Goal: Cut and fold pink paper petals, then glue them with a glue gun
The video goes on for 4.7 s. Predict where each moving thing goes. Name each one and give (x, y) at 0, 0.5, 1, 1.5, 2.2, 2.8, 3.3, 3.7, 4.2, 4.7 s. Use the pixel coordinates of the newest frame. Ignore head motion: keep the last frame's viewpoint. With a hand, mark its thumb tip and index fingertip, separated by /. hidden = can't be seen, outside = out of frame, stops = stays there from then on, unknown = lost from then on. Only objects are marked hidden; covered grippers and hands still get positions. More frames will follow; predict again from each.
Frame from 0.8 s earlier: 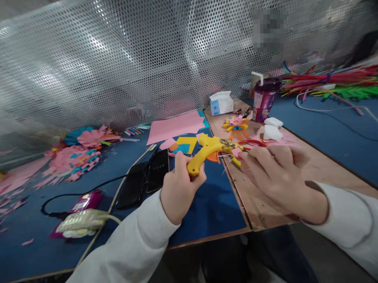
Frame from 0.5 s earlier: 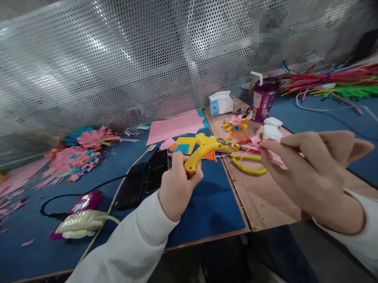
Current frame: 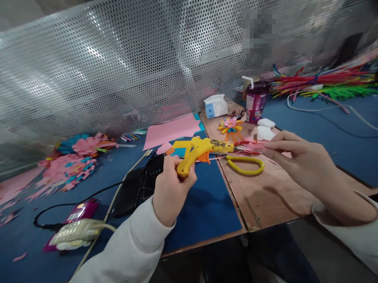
yellow glue gun: (198, 149) (198, 150) (198, 149) (202, 151) (197, 148) (199, 146) (202, 149) (202, 149) (183, 129) (195, 132)
small pink paper petal: (259, 146) (248, 156) (260, 148) (229, 152) (226, 167) (241, 172) (249, 181) (286, 153) (231, 144) (184, 144)
left hand: (192, 167)/(181, 166) (191, 167)/(181, 166) (192, 167)/(182, 167) (194, 170)/(186, 169) (191, 167)/(180, 168) (190, 159)/(181, 164) (193, 161)/(184, 165) (192, 160)/(183, 164) (176, 145)/(180, 154) (180, 155)/(179, 161)
right hand: (261, 150)/(254, 150) (250, 155)/(243, 155) (270, 153)/(258, 149) (239, 162)/(228, 157) (244, 185)/(230, 180) (248, 174)/(240, 175) (252, 184)/(252, 185) (295, 156)/(290, 159) (235, 153)/(229, 150) (176, 143)/(175, 140)

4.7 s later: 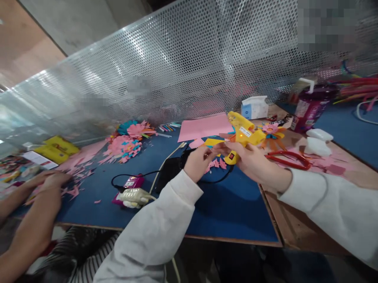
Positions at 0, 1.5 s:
yellow glue gun: (243, 134) (248, 160)
small pink paper petal: (225, 142) (210, 148)
left hand: (217, 152)/(215, 157) (213, 149)/(207, 149)
right hand: (225, 141)/(220, 137) (239, 170)/(237, 174)

